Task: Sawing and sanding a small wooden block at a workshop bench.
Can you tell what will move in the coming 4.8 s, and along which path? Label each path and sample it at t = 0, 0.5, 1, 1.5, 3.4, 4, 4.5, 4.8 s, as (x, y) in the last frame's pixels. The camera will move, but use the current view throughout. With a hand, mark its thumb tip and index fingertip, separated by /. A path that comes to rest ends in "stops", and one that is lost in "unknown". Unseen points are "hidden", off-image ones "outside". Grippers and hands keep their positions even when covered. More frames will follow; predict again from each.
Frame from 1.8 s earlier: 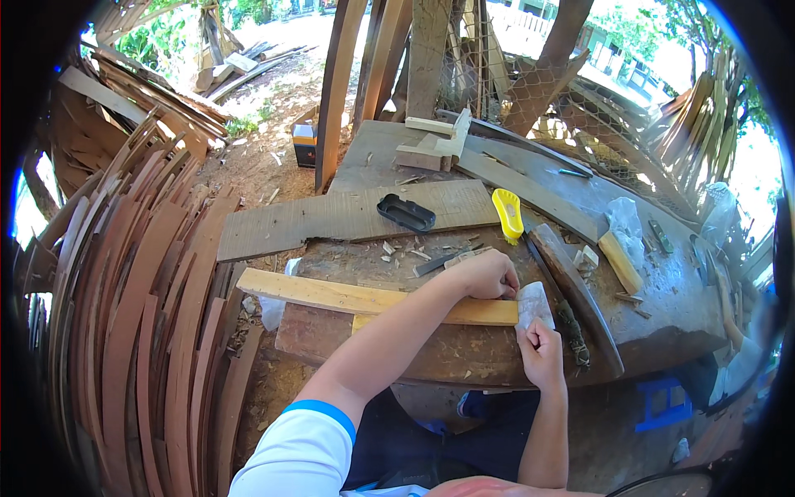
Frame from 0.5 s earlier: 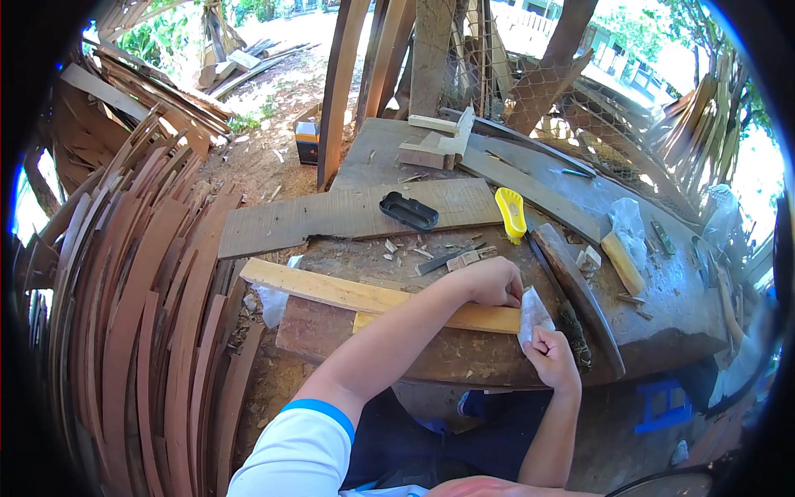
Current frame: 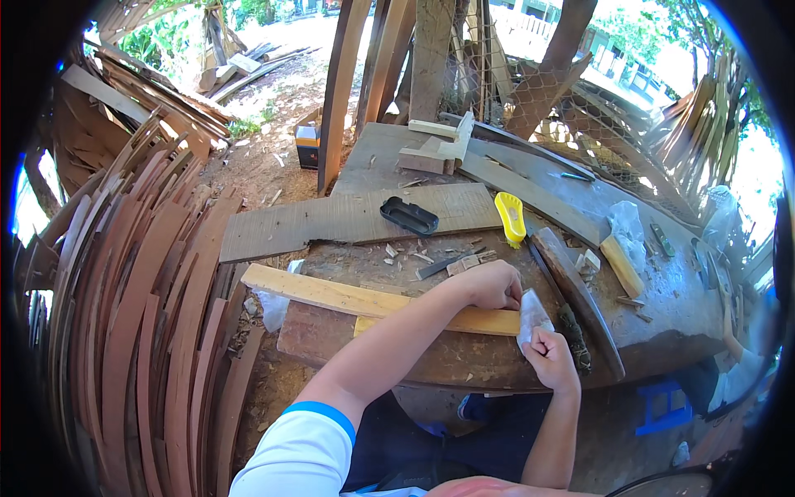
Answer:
folded sandpaper sheet: (533, 317) (538, 309) (537, 309) (531, 316) (527, 309) (530, 307) (529, 317) (514, 375)
left hand: (514, 302)/(519, 300) (512, 302)/(516, 298) (513, 301)/(515, 296) (510, 309)/(515, 303) (508, 301)/(512, 297) (511, 298)/(514, 293) (509, 300)/(510, 296) (515, 283)/(512, 284)
right hand: (523, 343)/(542, 350) (521, 334)/(539, 346) (523, 332)/(536, 345) (519, 339)/(535, 348) (515, 339)/(533, 346) (517, 340)/(536, 348) (519, 350)/(543, 357) (523, 405)/(548, 403)

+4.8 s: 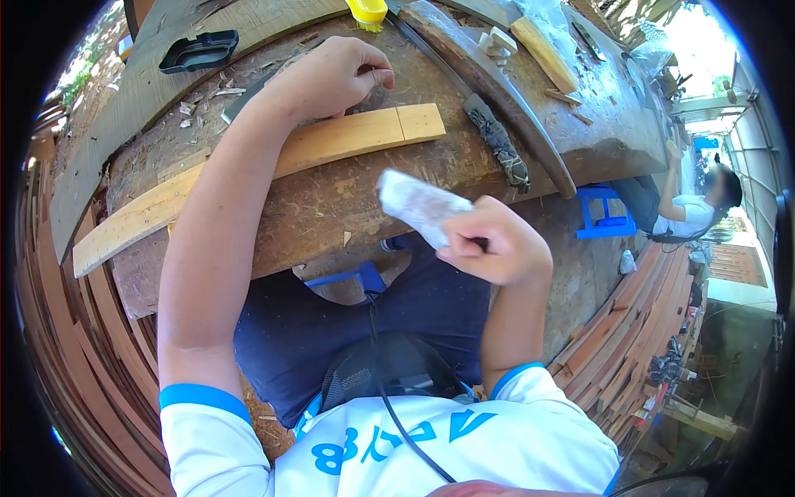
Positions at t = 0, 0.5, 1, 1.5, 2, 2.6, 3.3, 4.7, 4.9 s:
folded sandpaper sheet: (422, 205) (460, 100) (456, 118) stops
hand saw with wrapped handle: (463, 87) (463, 87) (463, 87) (463, 87) (542, 174) (429, 201) (416, 169) (423, 193) (403, 131)
long yellow wooden slat: (286, 153) (286, 153) (286, 153) (286, 153) (286, 153) (286, 153) (286, 153) (230, 169) (228, 165)
left hand: (387, 79)/(385, 82) (395, 85)/(364, 93) (395, 93)/(361, 97) (389, 59)/(359, 77) (380, 54)/(359, 68) (376, 54)/(359, 63) (360, 34)/(353, 55) (380, 147)/(374, 106) (377, 149)/(371, 110)
right hand: (445, 253)/(482, 246) (441, 147)/(456, 103) (445, 160)/(439, 145) (498, 146)/(513, 124) (524, 261)/(545, 224) (421, 288)/(451, 235) (417, 265)/(441, 198) (415, 269)/(438, 213) (405, 222)/(426, 164)

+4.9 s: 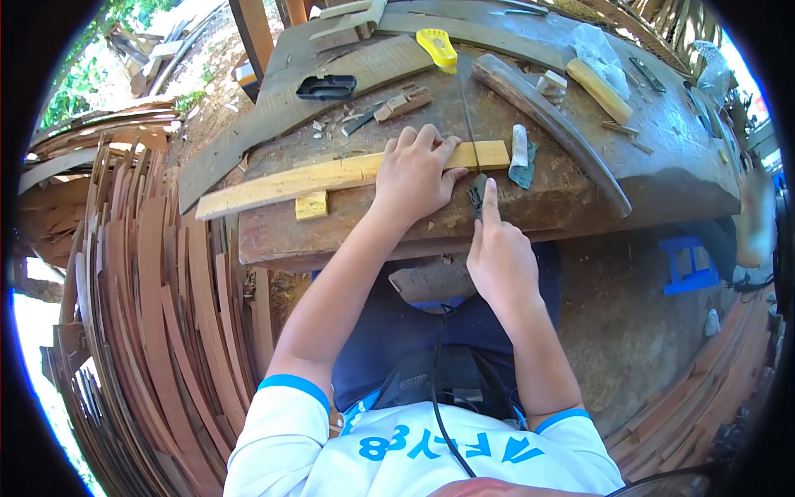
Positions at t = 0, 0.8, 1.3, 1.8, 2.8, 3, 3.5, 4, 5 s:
hand saw with wrapped handle: (476, 158) (487, 176) (485, 163) (483, 158) (489, 190) (481, 143) (481, 153) (486, 174) (474, 140)
long yellow wooden slat: (348, 171) (358, 170) (361, 172) (360, 170) (353, 173) (356, 169) (359, 170) (355, 171) (364, 170)
right hand: (481, 236)/(499, 190) (487, 254)/(509, 205) (485, 241)/(505, 194) (485, 245)/(504, 192) (488, 273)/(509, 224) (487, 223)/(505, 171) (486, 237)/(503, 187) (489, 245)/(508, 200) (475, 220)/(493, 174)

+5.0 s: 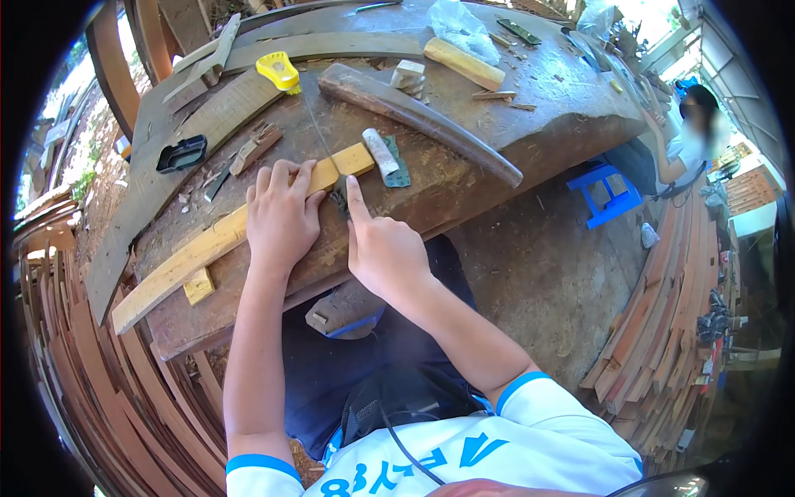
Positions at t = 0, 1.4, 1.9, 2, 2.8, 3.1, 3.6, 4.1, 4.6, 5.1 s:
hand saw with wrapped handle: (332, 159) (356, 163) (347, 149) (356, 166) (365, 177) (369, 180) (368, 179) (355, 163) (339, 173) (333, 169)
long yellow wooden slat: (236, 227) (224, 217) (219, 220) (221, 220) (226, 229) (225, 232) (225, 237) (227, 232) stops
left hand: (316, 196)/(309, 165) (344, 185)/(336, 165) (348, 185)/(339, 166) (347, 185)/(336, 167) (348, 192)/(338, 169) (348, 199)/(339, 171) (346, 195)/(339, 167) (347, 189)/(334, 162) (322, 201)/(314, 169) (314, 199)/(305, 166)
right hand: (357, 239)/(362, 186) (388, 226)/(382, 182) (393, 217)/(385, 173) (398, 237)/(388, 193) (397, 250)/(388, 200) (395, 254)/(391, 203) (394, 250)/(394, 197) (384, 242)/(391, 187) (355, 245)/(366, 192) (344, 245)/(356, 193)

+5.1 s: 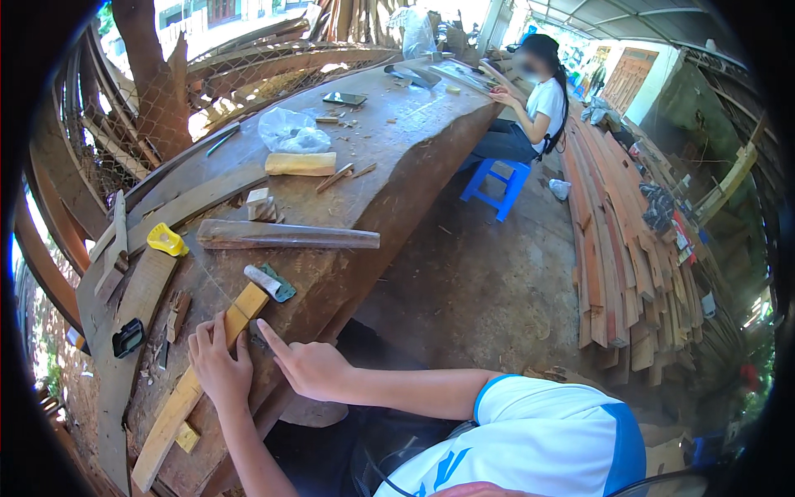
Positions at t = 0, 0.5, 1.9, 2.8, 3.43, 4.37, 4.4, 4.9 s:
hand saw with wrapped handle: (241, 308) (254, 325) (249, 314) (237, 304) (239, 302) (285, 340) (291, 343) (255, 318)
right hand: (280, 363)/(267, 319) (316, 396)/(282, 343) (303, 373)/(279, 329) (288, 362)/(261, 315) (289, 363)/(265, 315) (338, 393)/(309, 350) (347, 396)/(317, 354) (313, 371)/(285, 330)

